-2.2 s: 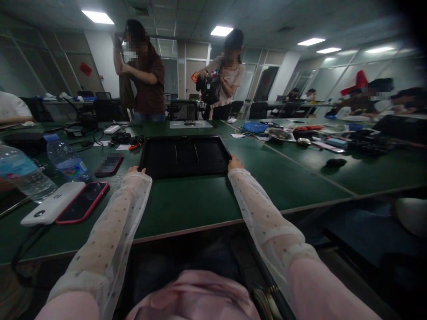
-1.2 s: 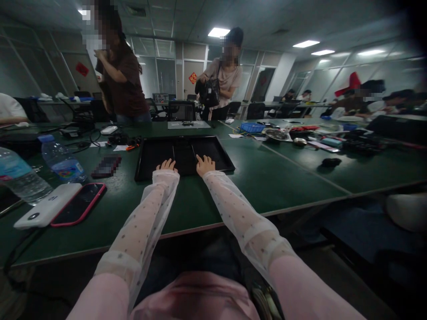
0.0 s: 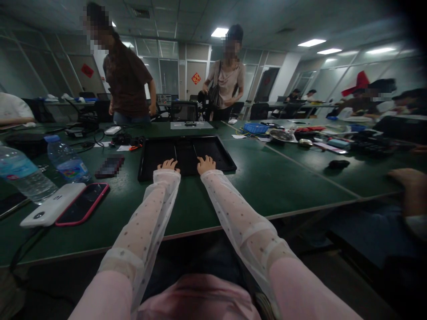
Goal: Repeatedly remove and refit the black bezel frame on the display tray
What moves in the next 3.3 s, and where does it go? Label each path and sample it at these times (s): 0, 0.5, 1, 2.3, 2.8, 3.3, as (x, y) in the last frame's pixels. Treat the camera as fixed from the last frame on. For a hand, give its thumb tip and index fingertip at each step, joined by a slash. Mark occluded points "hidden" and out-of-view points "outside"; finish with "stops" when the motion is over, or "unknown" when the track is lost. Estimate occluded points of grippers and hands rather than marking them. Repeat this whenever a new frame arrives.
left hand: (176, 168)/(177, 162) (173, 168)/(175, 164) (144, 168)/(138, 163) stops
right hand: (200, 163)/(199, 158) (205, 165)/(202, 160) (230, 162)/(232, 157) stops

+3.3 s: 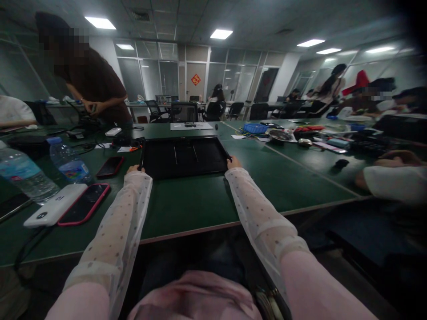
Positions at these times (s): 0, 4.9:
black rectangular bezel frame: (184, 156) (209, 134)
right hand: (228, 161)/(229, 157) (246, 149)/(257, 136)

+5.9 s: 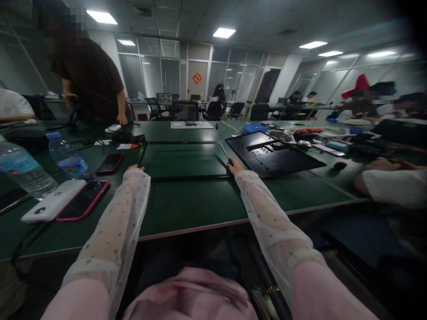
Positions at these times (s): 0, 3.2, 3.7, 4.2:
black rectangular bezel frame: (186, 159) (185, 156) (185, 162) (184, 147)
right hand: (229, 164)/(229, 158) (230, 162)/(230, 158) (230, 165)/(230, 163) (234, 157)/(236, 151)

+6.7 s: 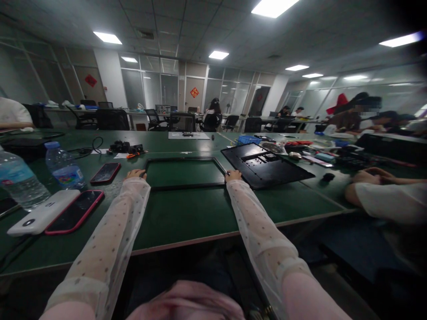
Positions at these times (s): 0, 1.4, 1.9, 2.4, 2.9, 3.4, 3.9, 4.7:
black rectangular bezel frame: (185, 172) (189, 151) (181, 135) (180, 134) (180, 155) (183, 162) (181, 166) (180, 166)
black display tray panel: (264, 165) hidden (257, 166) (198, 165) (180, 169) stops
left hand: (147, 174)/(145, 171) (160, 174)/(155, 175) (153, 168)/(150, 170) (150, 166)/(147, 168) (149, 174)/(141, 171) (157, 190)/(153, 184) (152, 189)/(149, 185) (136, 179)/(133, 175)

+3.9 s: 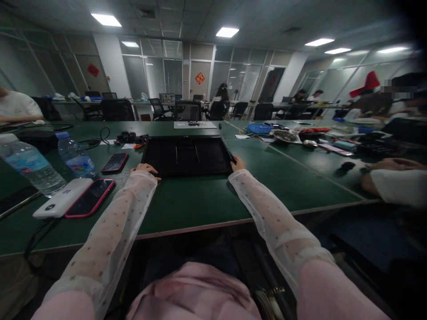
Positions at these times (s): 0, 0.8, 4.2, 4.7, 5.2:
left hand: (160, 178)/(157, 174) (144, 169)/(141, 165) unknown

